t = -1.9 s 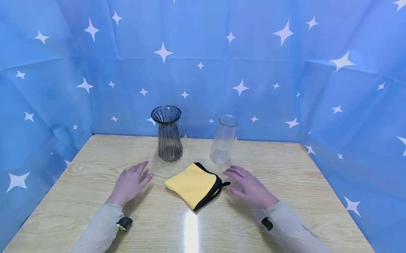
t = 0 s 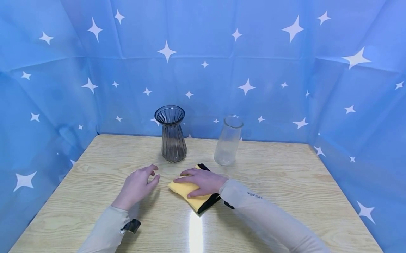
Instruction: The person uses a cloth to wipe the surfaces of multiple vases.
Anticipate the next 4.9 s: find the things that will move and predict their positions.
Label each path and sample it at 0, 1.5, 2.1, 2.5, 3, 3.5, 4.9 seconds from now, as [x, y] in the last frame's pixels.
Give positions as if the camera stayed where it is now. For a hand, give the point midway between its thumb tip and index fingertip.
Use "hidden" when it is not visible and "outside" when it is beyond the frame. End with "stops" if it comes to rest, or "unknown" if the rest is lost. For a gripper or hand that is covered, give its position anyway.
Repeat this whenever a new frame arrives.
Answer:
yellow cloth with black trim: [197, 190] [204, 179] [204, 179] [205, 177] [208, 177] stops
dark ribbed glass vase: [173, 134] [173, 134] [173, 134] [173, 134] [173, 134] hidden [181, 148]
left hand: [163, 173] [164, 170] [161, 150] [166, 131] [175, 130] unknown
right hand: [185, 189] [201, 159] [201, 160] [203, 158] [206, 158] [209, 159] [210, 158]

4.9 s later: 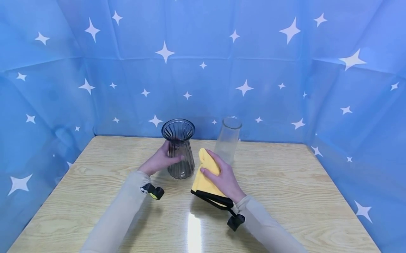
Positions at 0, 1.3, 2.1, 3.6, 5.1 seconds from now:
yellow cloth with black trim: [208, 179] [206, 175] [208, 190] [210, 177] [213, 185]
dark ribbed glass vase: [180, 149] [193, 152] stops
left hand: [186, 147] [201, 150] stops
right hand: [209, 159] [211, 156] [212, 168] [214, 154] [216, 163]

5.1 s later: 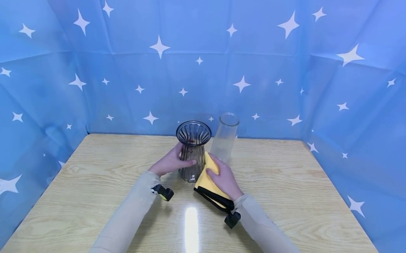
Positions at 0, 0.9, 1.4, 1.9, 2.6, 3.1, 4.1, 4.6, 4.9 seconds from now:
yellow cloth with black trim: [211, 183] [215, 188] [213, 180] [211, 169] [212, 176] [216, 187] [217, 189] [211, 175] [210, 168]
right hand: [213, 160] [213, 171] [214, 158] [216, 147] [213, 155] [214, 167] [214, 166] [214, 151] [217, 144]

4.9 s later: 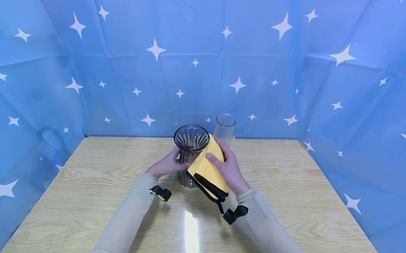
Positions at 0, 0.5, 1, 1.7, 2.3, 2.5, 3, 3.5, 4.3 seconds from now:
yellow cloth with black trim: [207, 169] [207, 175] [207, 189] [210, 197] [212, 196] [211, 190] [209, 174] [212, 172] [215, 187]
right hand: [214, 145] [211, 150] [211, 165] [210, 176] [210, 174] [211, 165] [211, 149] [213, 150] [213, 168]

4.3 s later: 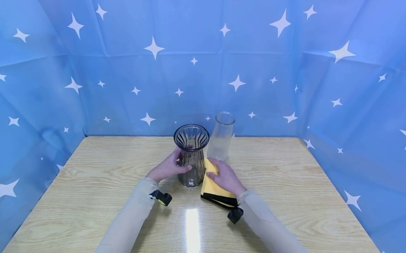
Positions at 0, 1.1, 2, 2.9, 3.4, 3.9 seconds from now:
yellow cloth with black trim: [215, 185] [214, 180] [207, 167] [214, 188] [218, 186] [217, 184]
right hand: [213, 166] [213, 158] [213, 145] [214, 168] [214, 173] [215, 164]

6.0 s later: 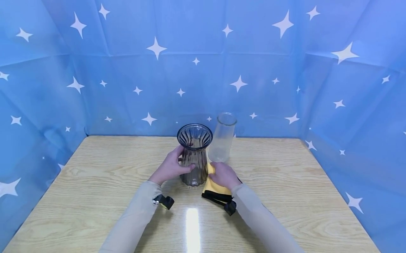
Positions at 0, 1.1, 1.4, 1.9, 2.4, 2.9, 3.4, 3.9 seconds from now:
yellow cloth with black trim: [216, 186] [216, 170] [213, 174] [215, 184] [216, 189] [221, 189] [219, 183] [216, 173]
right hand: [215, 170] [218, 145] [216, 149] [216, 162] [215, 172] [214, 176] [215, 163] [214, 149]

